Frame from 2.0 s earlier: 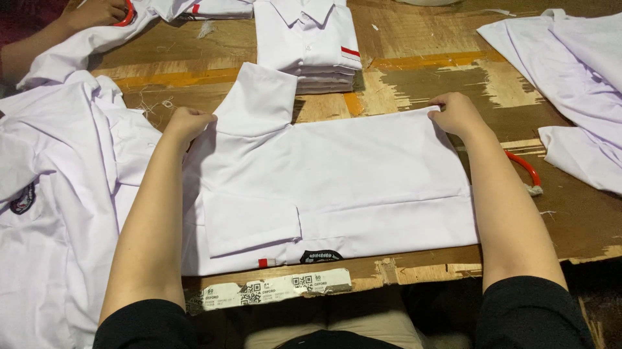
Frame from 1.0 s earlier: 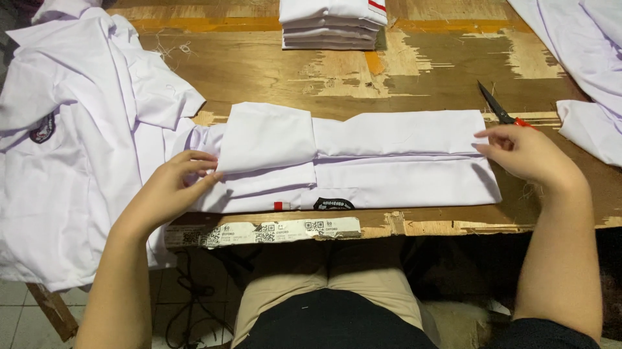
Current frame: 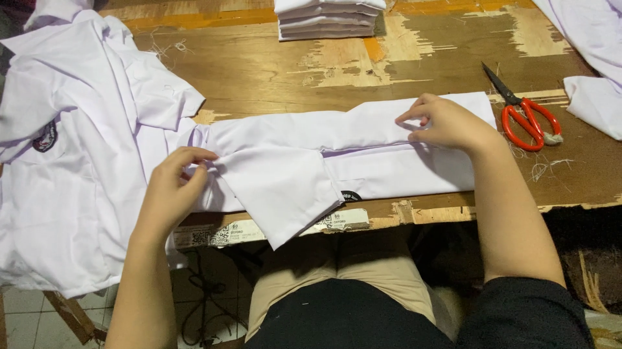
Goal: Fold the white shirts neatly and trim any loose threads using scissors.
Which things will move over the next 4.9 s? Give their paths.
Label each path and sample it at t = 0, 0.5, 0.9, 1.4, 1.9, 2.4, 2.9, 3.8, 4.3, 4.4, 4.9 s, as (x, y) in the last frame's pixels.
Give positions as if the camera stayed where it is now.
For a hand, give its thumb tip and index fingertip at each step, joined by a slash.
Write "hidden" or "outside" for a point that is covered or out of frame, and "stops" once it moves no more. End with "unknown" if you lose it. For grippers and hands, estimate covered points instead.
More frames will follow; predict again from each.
white short-sleeved shirt with badge: (340, 160) (339, 158) (339, 159) (340, 157) (337, 150) (339, 154) (339, 150) stops
left hand: (203, 172)/(218, 160) (216, 122)/(200, 119) (201, 109)/(203, 106) (216, 133)/(221, 115) (183, 103)/(177, 98) (215, 109)/(194, 122) (211, 103)/(195, 126) (218, 126)/(204, 113) (210, 123)/(189, 106) (208, 127)/(198, 107) (207, 130)/(209, 105)
right hand: (408, 143)/(398, 125) (416, 132)/(413, 130) (483, 60)/(500, 25) (469, 99)/(490, 114) (473, 94)/(487, 111) (472, 101)/(485, 112) (473, 99)/(476, 103) (477, 117)/(471, 96) (478, 103)/(481, 97) (481, 102)/(481, 90) (477, 107)/(482, 100)

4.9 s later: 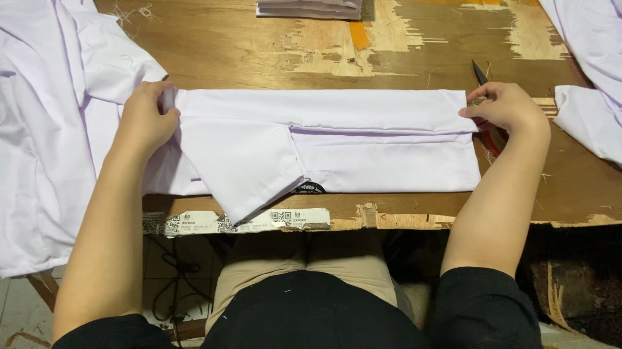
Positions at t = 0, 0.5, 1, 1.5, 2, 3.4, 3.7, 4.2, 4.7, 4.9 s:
left hand: (167, 112)/(173, 85) (166, 81)/(161, 93) (166, 85)/(168, 86) (164, 88)/(165, 79) (203, 146)/(228, 132) (211, 140)/(219, 129) (204, 112)/(206, 109) (269, 139)/(268, 113) (230, 117)/(210, 94) (213, 125)/(207, 98)
right hand: (462, 113)/(469, 105) (464, 94)/(465, 97) (467, 87)/(465, 85) (462, 89)/(459, 89) (315, 163)/(290, 139) (301, 134)/(303, 114) (282, 128)/(286, 99) (262, 175)/(261, 136) (292, 132)/(295, 115) (297, 133)/(299, 110)

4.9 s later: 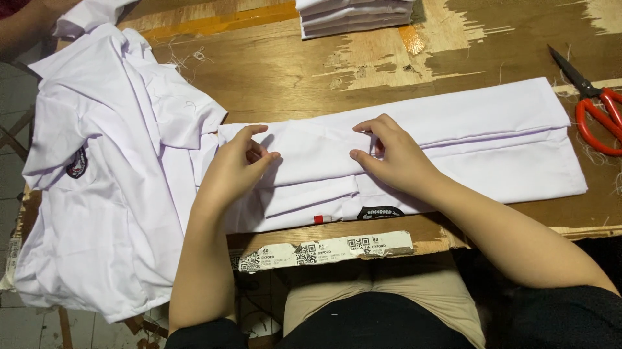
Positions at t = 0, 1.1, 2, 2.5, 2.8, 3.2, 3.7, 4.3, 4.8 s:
white short-sleeved shirt with badge: (374, 163) (378, 161) (381, 157) (389, 155) (379, 160) (378, 158) (372, 165) (366, 164) (368, 161)
left hand: (275, 157)/(265, 131) (286, 147)/(274, 124) (326, 166)/(315, 136) (246, 130)/(226, 115) (236, 130)/(233, 124) (223, 119)/(222, 116) (345, 174)/(338, 141) (494, 171)/(471, 129) (512, 171)/(488, 130)
right hand: (358, 153)/(357, 129) (344, 160)/(340, 142) (331, 187)/(320, 156) (334, 182)/(330, 149) (374, 125)/(372, 103) (378, 119)/(391, 90) (469, 82)/(468, 79) (541, 123)/(551, 147) (543, 121)/(545, 121)

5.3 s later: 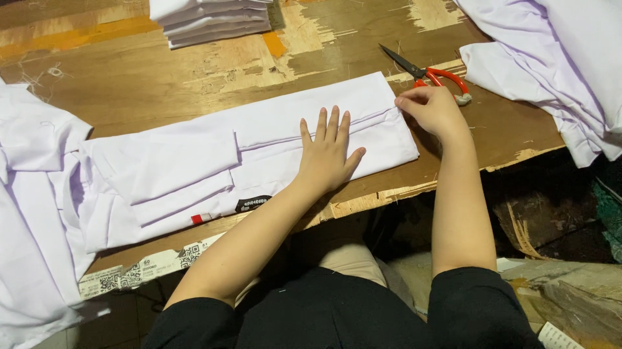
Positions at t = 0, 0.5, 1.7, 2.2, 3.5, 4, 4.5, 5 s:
white short-sleeved shirt with badge: (253, 155) (250, 161) (247, 160) (229, 165) (218, 169) stops
left hand: (363, 148)/(347, 116) (386, 143)/(392, 106) (364, 128)/(350, 101) (315, 75)/(330, 96) (335, 78)/(326, 88) (334, 129)/(327, 128) (330, 118)/(322, 123) (293, 100)/(291, 102)
right hand: (401, 100)/(402, 96) (415, 102)/(411, 103) (368, 112)/(376, 108) (318, 119)/(326, 96) (350, 160)/(361, 168) (344, 130)/(342, 125) (337, 109)/(336, 108) (330, 94)/(328, 91)

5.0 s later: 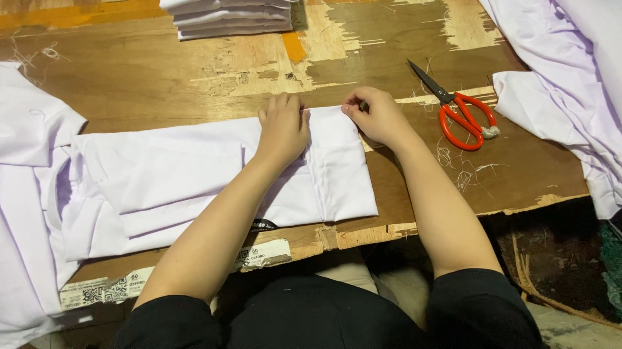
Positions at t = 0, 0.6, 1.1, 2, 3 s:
white short-sleeved shirt with badge: (219, 179) (221, 179) (220, 179) (217, 179) (288, 185)
left hand: (306, 112)/(304, 113) (363, 164)/(350, 133) (338, 140)/(309, 114) (343, 198)/(319, 159) (258, 217)/(263, 168)
right hand: (347, 110)/(344, 106) (350, 108)/(346, 97) (346, 105)/(344, 97) (352, 155)/(371, 167) (380, 136)/(376, 101)

